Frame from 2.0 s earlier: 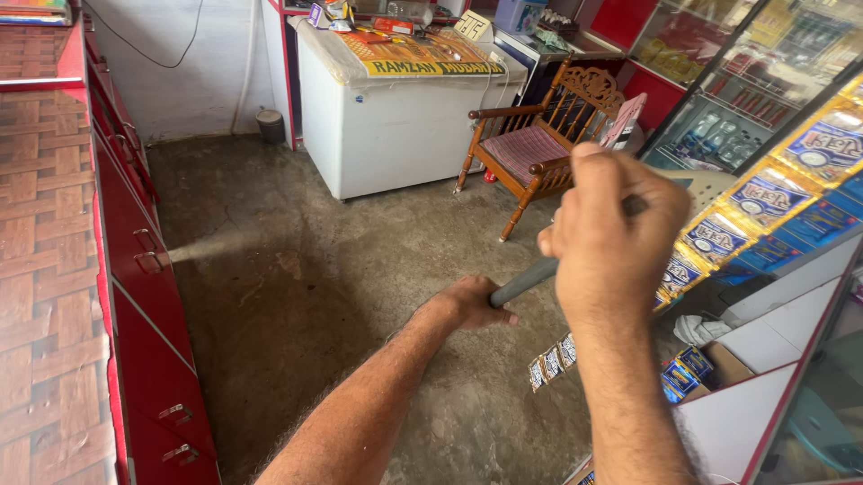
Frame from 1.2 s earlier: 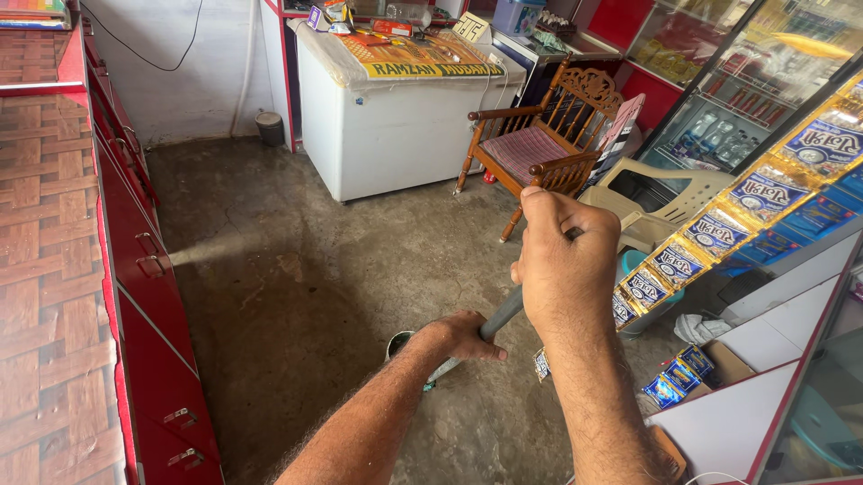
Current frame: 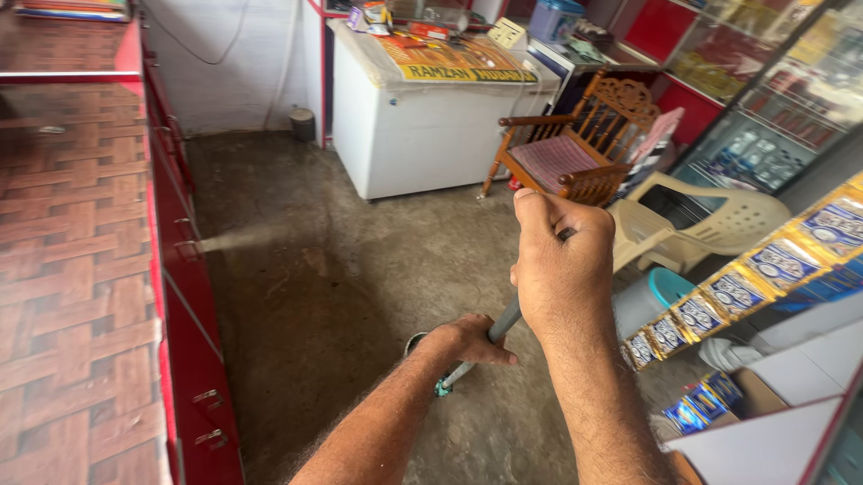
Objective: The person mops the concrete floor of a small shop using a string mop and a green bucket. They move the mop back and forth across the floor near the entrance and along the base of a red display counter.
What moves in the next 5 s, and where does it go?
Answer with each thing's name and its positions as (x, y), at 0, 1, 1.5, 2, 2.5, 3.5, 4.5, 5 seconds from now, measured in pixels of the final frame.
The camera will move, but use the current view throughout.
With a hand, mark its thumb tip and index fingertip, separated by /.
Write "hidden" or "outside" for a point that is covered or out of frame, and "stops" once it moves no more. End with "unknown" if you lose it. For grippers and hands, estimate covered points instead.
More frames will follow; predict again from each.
string mop with grey handle: (499, 327) (382, 388) (371, 452) (281, 472) (202, 472) outside hidden hidden
left hand: (516, 368)/(494, 357) (443, 370)/(434, 350) (414, 385)/(409, 358) (359, 435)/(336, 434) (294, 431)/(275, 418) outside outside outside
right hand: (525, 195)/(526, 252) (220, 273)/(294, 346) (93, 320)/(225, 374) (5, 361)/(116, 451) outside unknown

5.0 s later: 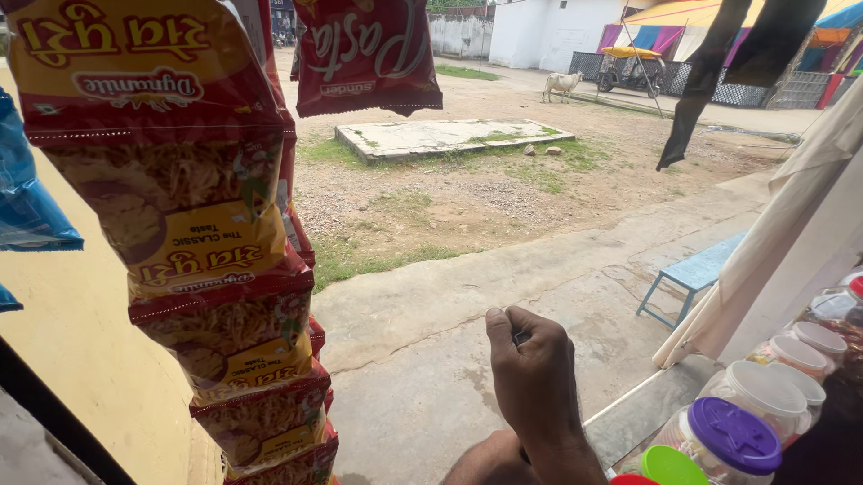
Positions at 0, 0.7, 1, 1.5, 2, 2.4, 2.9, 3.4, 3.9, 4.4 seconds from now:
string mop with grey handle: (520, 337) (559, 450) (593, 339) (560, 415) (552, 409) (588, 385) (641, 331) (614, 369) (663, 319) (645, 357)
left hand: (543, 482)/(537, 466) (594, 428)/(588, 425) (619, 430)/(616, 424) outside (539, 474)/(546, 473) (563, 436)/(575, 432) (629, 351)/(636, 369) (595, 398)/(586, 410) (662, 340)/(659, 346) (624, 408)/(622, 412)
right hand: (492, 306)/(502, 350) (552, 263)/(556, 298) (575, 276)/(578, 309) (536, 405)/(540, 412) (527, 444)/(535, 450) (552, 423)/(559, 430) (631, 366)/(636, 374) (611, 399)/(622, 409) (657, 358)/(667, 359) (610, 377)/(620, 386)

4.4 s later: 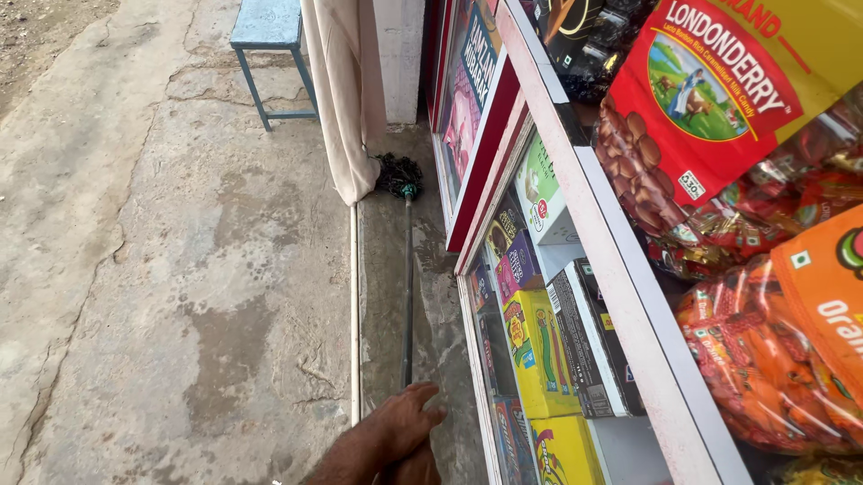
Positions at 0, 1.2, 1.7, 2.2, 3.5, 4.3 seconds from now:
string mop with grey handle: (409, 283) (396, 483) outside outside outside outside
left hand: (442, 409)/(432, 391) outside outside outside outside outside
right hand: (395, 388)/(414, 377) outside outside outside unknown

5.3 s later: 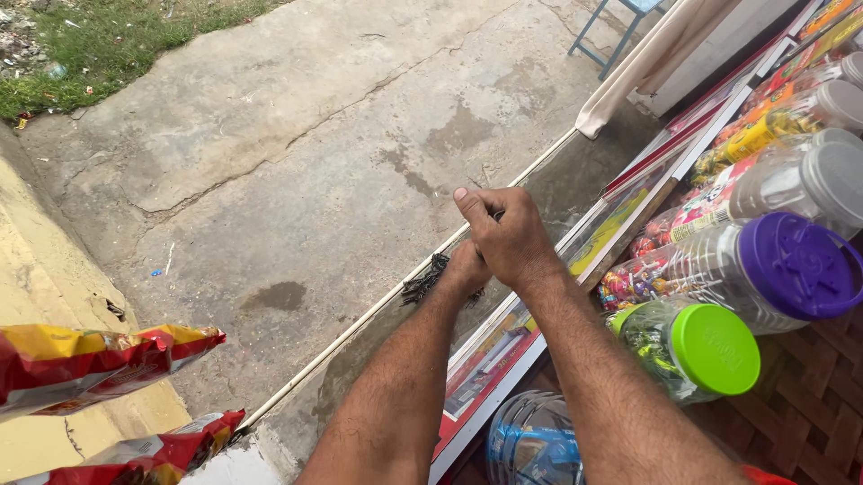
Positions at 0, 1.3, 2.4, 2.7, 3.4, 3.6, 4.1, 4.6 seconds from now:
string mop with grey handle: (437, 275) outside outside outside outside outside outside outside
left hand: (509, 253)/(500, 245) (318, 436)/(316, 445) outside outside outside outside outside outside
right hand: (462, 190)/(479, 233) outside outside outside outside outside outside outside

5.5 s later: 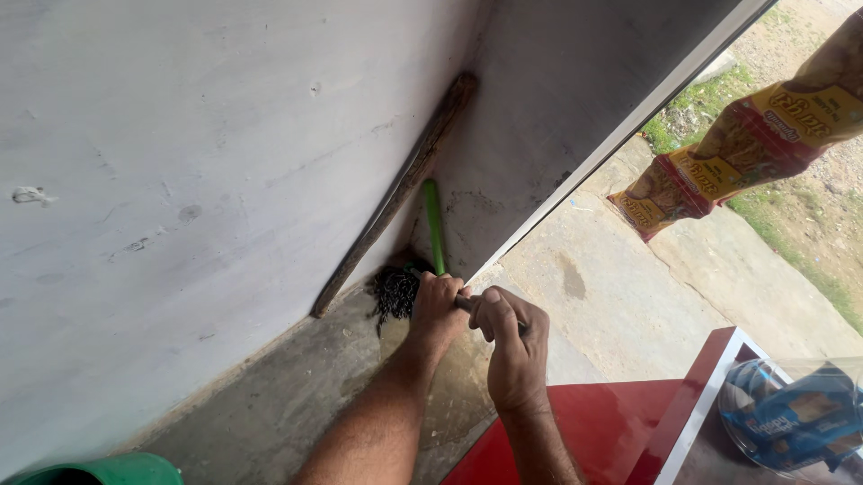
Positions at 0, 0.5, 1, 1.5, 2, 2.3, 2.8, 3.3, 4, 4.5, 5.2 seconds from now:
string mop with grey handle: (460, 302) (451, 307) (444, 288) (456, 317) (452, 344) (429, 349) (456, 393) (507, 445) outside outside outside
left hand: (472, 289)/(464, 301) (491, 324)/(477, 333) (455, 320)/(438, 321) (443, 330)/(430, 333) (511, 352)/(499, 373) (484, 358)/(472, 374) (506, 401)/(496, 418) (567, 464)/(548, 480) (513, 465)/(501, 442) (563, 460)/(546, 445) outside/(542, 483)
right hand: (499, 292)/(493, 332) (517, 324)/(518, 367) (490, 313)/(476, 343) (507, 313)/(500, 348) (580, 330)/(583, 381) (565, 353)/(570, 400) (592, 399)/(586, 451) (664, 471)/outside outside outside (533, 442)/(543, 461)

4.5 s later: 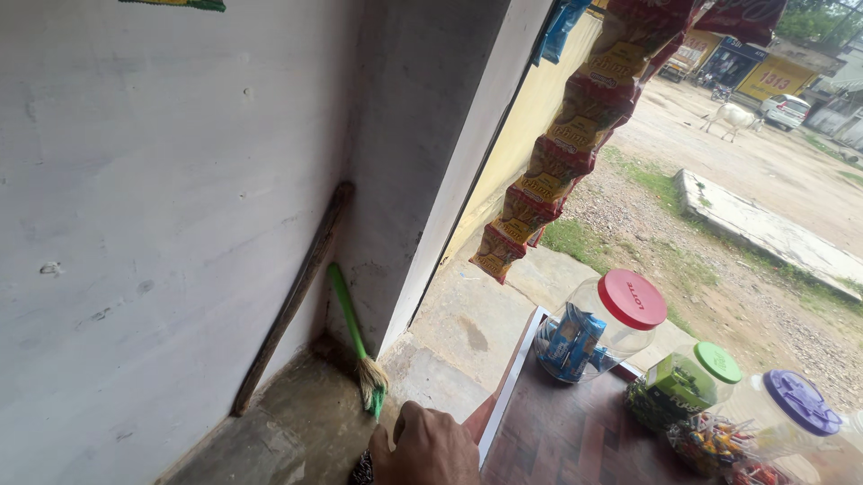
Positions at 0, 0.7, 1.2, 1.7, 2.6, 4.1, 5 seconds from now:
string mop with grey handle: (364, 469) (365, 484) (360, 483) outside (448, 455) (281, 458) (257, 432)
left hand: (454, 434)/(446, 434) (453, 446)/(443, 457) (455, 452)/(435, 477) outside (459, 457)/(446, 480) (307, 447)/(299, 470) (333, 426)/(330, 441)
right hand: (384, 432)/(406, 444) (396, 381)/(408, 395) (397, 385)/(406, 405) (414, 459)/outside (478, 415)/(482, 451) (323, 429)/(334, 468) (311, 406)/(324, 440)

